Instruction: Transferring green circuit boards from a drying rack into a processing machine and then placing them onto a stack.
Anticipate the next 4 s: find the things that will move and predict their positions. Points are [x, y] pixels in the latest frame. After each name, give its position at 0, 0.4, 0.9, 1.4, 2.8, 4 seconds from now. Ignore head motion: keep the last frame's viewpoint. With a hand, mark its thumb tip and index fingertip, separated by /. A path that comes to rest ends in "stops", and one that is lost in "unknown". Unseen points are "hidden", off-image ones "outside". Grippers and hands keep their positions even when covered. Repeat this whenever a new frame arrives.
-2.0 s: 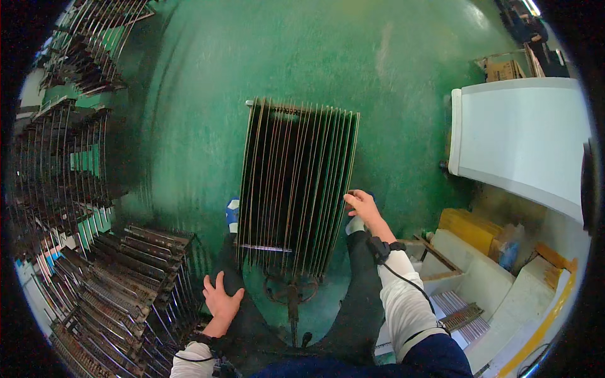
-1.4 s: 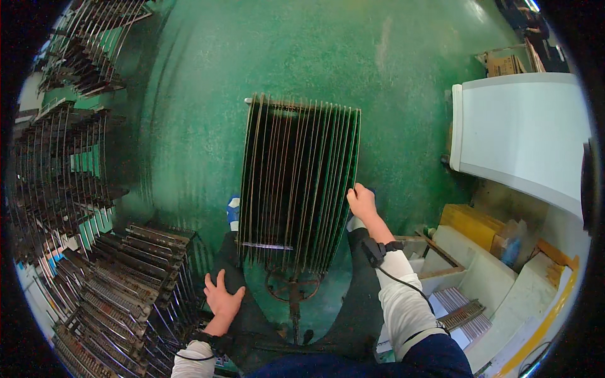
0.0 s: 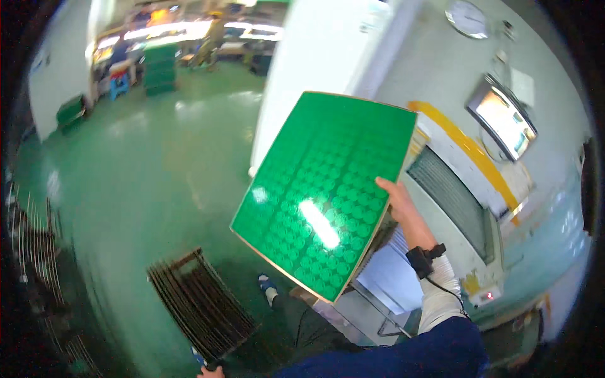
green circuit board: [326, 189] [436, 183] [457, 198] [454, 193] [454, 193] hidden
left hand: [220, 367]/[202, 368] [220, 369]/[207, 368] [222, 376]/[210, 371] [224, 367]/[216, 360] outside outside/[206, 377]
right hand: [378, 180]/[374, 173] [469, 212]/[465, 208] [463, 218]/[461, 218] [459, 210]/[451, 215] [425, 195]/[426, 190] [376, 200]/[369, 200]

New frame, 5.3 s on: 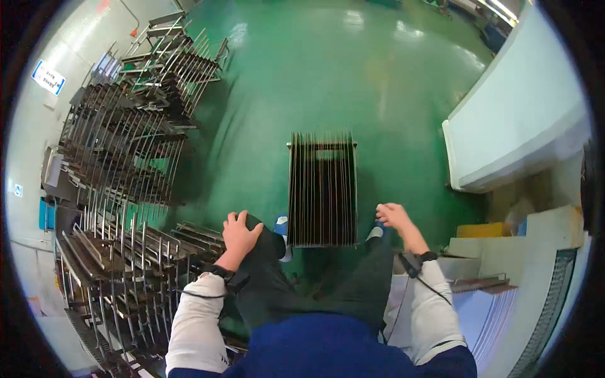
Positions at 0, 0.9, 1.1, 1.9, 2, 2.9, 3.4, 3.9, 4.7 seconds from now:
green circuit board: [354, 191] [356, 191] [353, 190] [357, 184] [357, 184] [353, 187] [363, 178] [486, 186] [544, 337]
left hand: [259, 226]/[245, 212] [260, 228]/[249, 215] [259, 232]/[247, 220] [270, 235]/[257, 223] [271, 233]/[258, 221] [268, 233]/[256, 220] [271, 229]/[259, 217] [274, 211]/[266, 210] [277, 203]/[270, 205]
right hand: [378, 205]/[377, 210] [351, 200]/[355, 201] [351, 197]/[354, 197] [368, 186]/[367, 190] [372, 181]/[370, 182] [352, 189]/[357, 190] [374, 177]/[378, 178] [526, 208]/[521, 204] [528, 352]/[528, 351]

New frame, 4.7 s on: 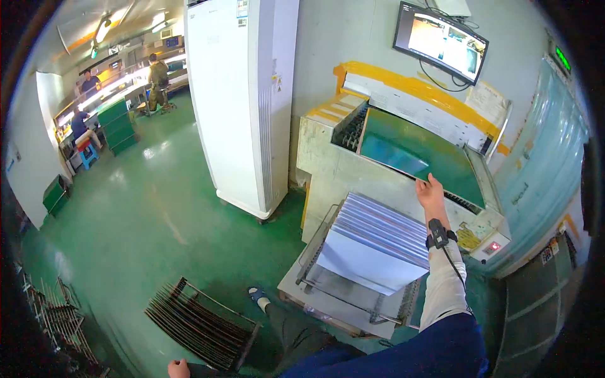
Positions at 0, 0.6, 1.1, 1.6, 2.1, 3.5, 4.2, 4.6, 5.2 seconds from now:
left hand: [180, 359]/[181, 364] [178, 365]/[179, 372] [178, 368]/[177, 371] [180, 371]/[179, 375] [182, 371]/[181, 374] outside outside outside outside
right hand: [428, 174]/[427, 174] [418, 170]/[411, 175] [406, 176]/[412, 169] [401, 173]/[407, 167] [330, 182]/[329, 182] [223, 343]/[226, 343] [224, 315]/[228, 315] [223, 310]/[225, 307] [216, 309]/[219, 307]

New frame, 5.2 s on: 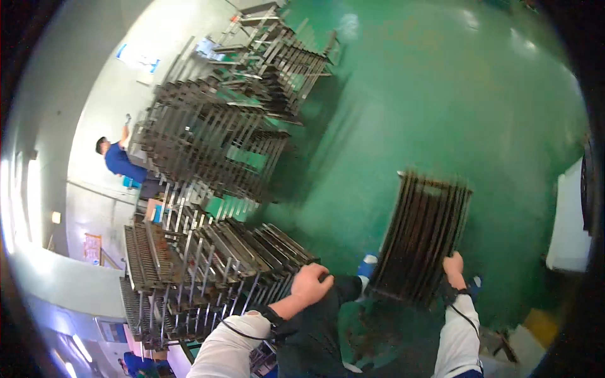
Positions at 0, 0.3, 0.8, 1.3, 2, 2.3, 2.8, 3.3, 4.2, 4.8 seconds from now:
green circuit board: [458, 246] [460, 245] [460, 248] [486, 265] hidden hidden hidden hidden hidden hidden
left hand: [331, 277]/[326, 273] [334, 276]/[329, 271] [342, 272]/[335, 267] [355, 264]/[347, 262] [363, 260]/[354, 256] [375, 245]/[365, 244] [372, 263]/[367, 258] [363, 256]/[359, 256] [360, 245]/[356, 246] [359, 244]/[357, 236]
right hand: [449, 255]/[451, 255] [450, 259]/[453, 260] [458, 255]/[461, 257] [500, 278]/[505, 275] unknown

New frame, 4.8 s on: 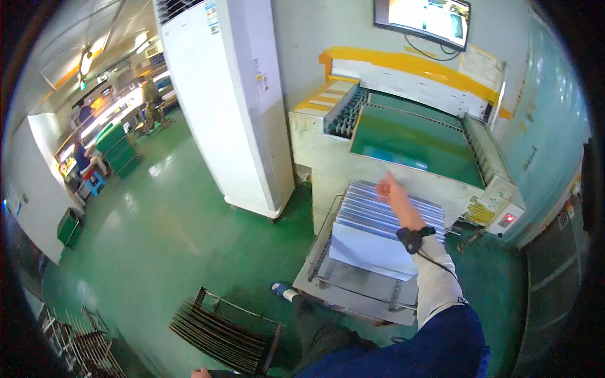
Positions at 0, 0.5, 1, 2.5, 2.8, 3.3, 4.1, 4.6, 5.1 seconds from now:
right hand: [387, 174]/[379, 182] [361, 205]/[369, 191] [362, 195]/[369, 182] stops

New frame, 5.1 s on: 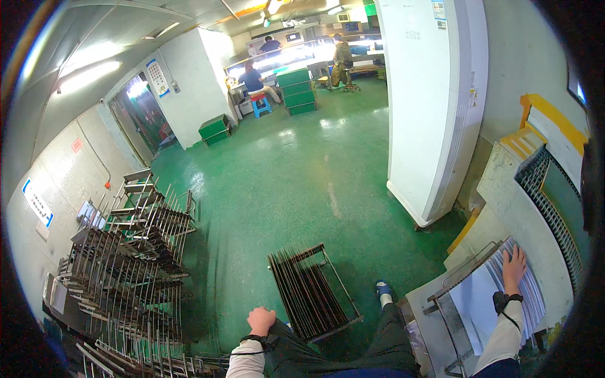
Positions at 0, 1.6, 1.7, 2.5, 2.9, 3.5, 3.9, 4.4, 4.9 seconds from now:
left hand: [271, 313]/[265, 313] [271, 313]/[266, 313] [271, 313]/[266, 313] [267, 315]/[262, 315] [266, 309]/[262, 316] [266, 309]/[262, 312] [264, 309]/[261, 315] [260, 312]/[256, 318] [256, 330]/[251, 332]

